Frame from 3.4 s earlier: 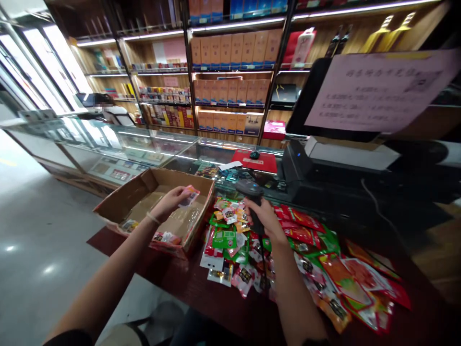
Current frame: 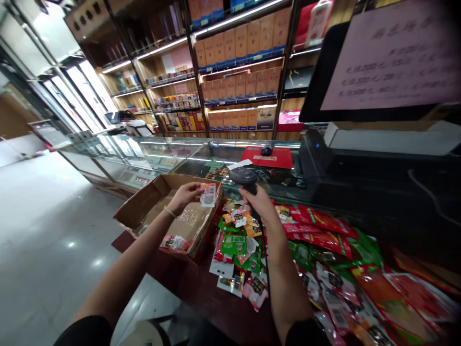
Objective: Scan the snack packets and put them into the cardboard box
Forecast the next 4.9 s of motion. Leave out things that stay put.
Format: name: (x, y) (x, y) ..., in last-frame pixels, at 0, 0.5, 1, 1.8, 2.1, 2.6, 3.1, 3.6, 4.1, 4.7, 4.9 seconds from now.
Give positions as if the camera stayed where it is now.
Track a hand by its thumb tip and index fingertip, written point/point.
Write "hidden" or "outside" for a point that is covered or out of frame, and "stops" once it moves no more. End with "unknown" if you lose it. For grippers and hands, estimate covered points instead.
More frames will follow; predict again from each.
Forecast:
black barcode scanner: (245, 179) (253, 177) (216, 188) (204, 195) (207, 194) (210, 193) (219, 195) (256, 191) (218, 192) (210, 194) (211, 194)
small pink and orange snack packet: (208, 195) (243, 210) hidden hidden hidden hidden hidden hidden hidden hidden hidden
small yellow snack packet: (146, 231) (146, 231) (146, 231) (153, 235) (164, 220) (185, 193) (190, 193) (245, 210) stops
left hand: (206, 190)/(207, 188) (218, 193)/(218, 187) (162, 207)/(162, 204) (147, 242)/(155, 234) (156, 235)/(156, 230) (185, 193)/(184, 191) (189, 193)/(188, 189) (229, 197)/(231, 188) (183, 207)/(184, 204) (179, 247)/(186, 240) (181, 241)/(182, 236)
right hand: (240, 188)/(243, 190) (247, 187)/(250, 188) (210, 199)/(215, 199) (202, 207)/(204, 206) (203, 206)/(206, 204) (208, 204)/(213, 196) (217, 208)/(221, 201) (251, 203)/(256, 202) (214, 204)/(218, 203) (207, 205)/(211, 203) (208, 205)/(212, 204)

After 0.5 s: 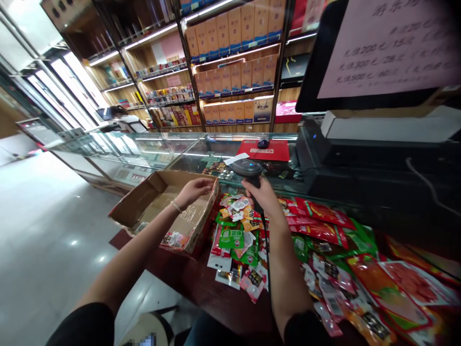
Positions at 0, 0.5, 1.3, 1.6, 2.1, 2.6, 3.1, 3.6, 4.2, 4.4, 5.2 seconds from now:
black barcode scanner: (248, 171) (211, 183) (199, 192) (202, 190) (205, 189) (215, 191) (252, 185) (213, 188) (205, 190) (206, 190) (202, 196)
small yellow snack packet: (141, 229) (141, 229) (150, 233) (160, 218) (180, 190) (185, 189) (242, 205) stops
small orange-topped snack packet: (179, 239) (179, 239) (179, 239) (179, 239) (179, 239) (179, 239) (179, 239) (179, 239) (179, 241) (180, 234) (170, 196)
left hand: (213, 188)/(214, 183) (157, 205)/(158, 202) (145, 240)/(152, 232) (153, 233)/(153, 228) (180, 190)/(179, 187) (184, 190)/(183, 186) (225, 192)/(226, 183) (179, 204)/(180, 201) (176, 243)/(183, 237) (178, 238)/(179, 233) (171, 194)/(172, 195)
right hand: (242, 181)/(245, 182) (205, 195)/(211, 195) (197, 204)/(200, 203) (198, 202)/(202, 200) (203, 201)/(209, 192) (212, 204)/(216, 197) (246, 198)/(252, 197) (209, 200)/(214, 199) (202, 201)/(206, 199) (203, 201)/(208, 200) (198, 207)/(202, 200)

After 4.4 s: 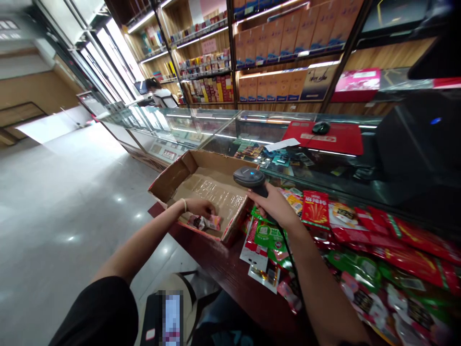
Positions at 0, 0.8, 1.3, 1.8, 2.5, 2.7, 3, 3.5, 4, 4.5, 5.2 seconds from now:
black barcode scanner: (251, 180) (246, 186) (336, 184) (358, 192) (246, 183) (242, 179) (242, 180) (244, 178) (255, 180) (273, 198) (422, 247)
small orange-topped snack packet: (214, 220) (207, 179) (263, 189) (307, 211) hidden hidden hidden hidden hidden hidden hidden
small pink and white snack packet: (200, 222) (200, 222) (200, 222) (200, 222) (200, 222) (200, 222) (201, 222) (209, 199) (210, 182) (232, 182) (302, 197)
left hand: (211, 223)/(212, 218) (207, 177)/(206, 177) (258, 184)/(256, 182) (270, 189)/(272, 179) (201, 190)/(202, 186) (201, 194)/(201, 190) (198, 221)/(204, 213) (207, 201)/(205, 201) (206, 181)/(210, 174) (228, 177)/(225, 166) (301, 190)/(303, 185)
right hand: (247, 193)/(251, 191) (241, 199)/(244, 191) (325, 201)/(331, 198) (345, 210)/(349, 208) (242, 196)/(246, 190) (239, 192)/(241, 187) (238, 193)/(242, 187) (241, 191)/(243, 185) (249, 193)/(254, 191) (266, 218)/(273, 208) (394, 263)/(402, 260)

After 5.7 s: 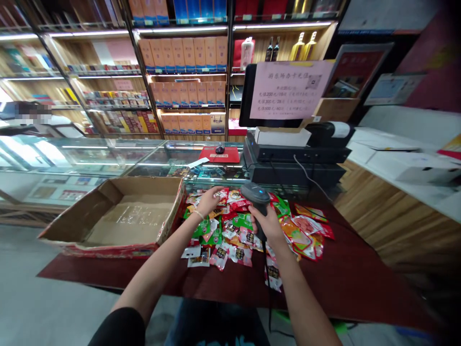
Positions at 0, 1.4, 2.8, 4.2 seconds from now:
black barcode scanner: (256, 196) (256, 214) (223, 202) (239, 187)
small pink and white snack packet: (221, 195) (203, 210) (202, 195) (165, 204)
left hand: (218, 198)/(224, 190) (204, 221)/(206, 212) (203, 201)/(201, 195) (159, 192)/(162, 188)
right hand: (249, 206)/(254, 209) (249, 221)/(251, 222) (221, 214)/(225, 212) (232, 198)/(237, 198)

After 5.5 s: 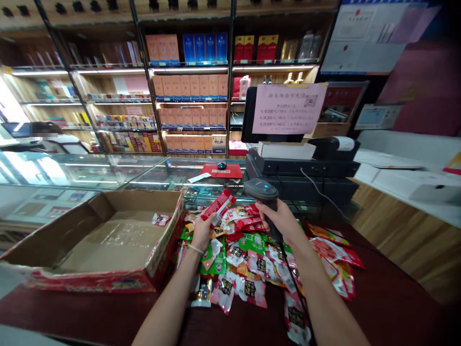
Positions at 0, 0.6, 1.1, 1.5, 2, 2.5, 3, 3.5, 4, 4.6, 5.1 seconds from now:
black barcode scanner: (262, 192) (235, 216) (247, 201) (239, 204) (237, 206) (254, 198) (257, 195) (257, 195) (253, 199) (251, 201) (245, 213)
small yellow snack packet: hidden hidden hidden hidden hidden hidden (220, 208) (213, 214) (212, 213) (211, 212) (216, 213)
long red snack packet: (218, 207) (210, 201) (213, 199) (150, 191) (136, 216) (123, 237) stops
left hand: (216, 213)/(215, 207) (202, 207)/(207, 203) (213, 205)/(211, 197) (141, 209)/(146, 193) (146, 218)/(151, 210) (216, 220)/(216, 212) (219, 213)/(220, 208) (217, 212)/(213, 209) unknown
right hand: (255, 203)/(260, 206) (235, 228)/(234, 219) (242, 213)/(249, 214) (231, 217)/(241, 221) (231, 220)/(240, 223) (247, 211)/(251, 211) (251, 207)/(254, 209) (250, 207)/(255, 209) (248, 212)/(255, 213) (247, 214)/(253, 216) (245, 226)/(245, 219)

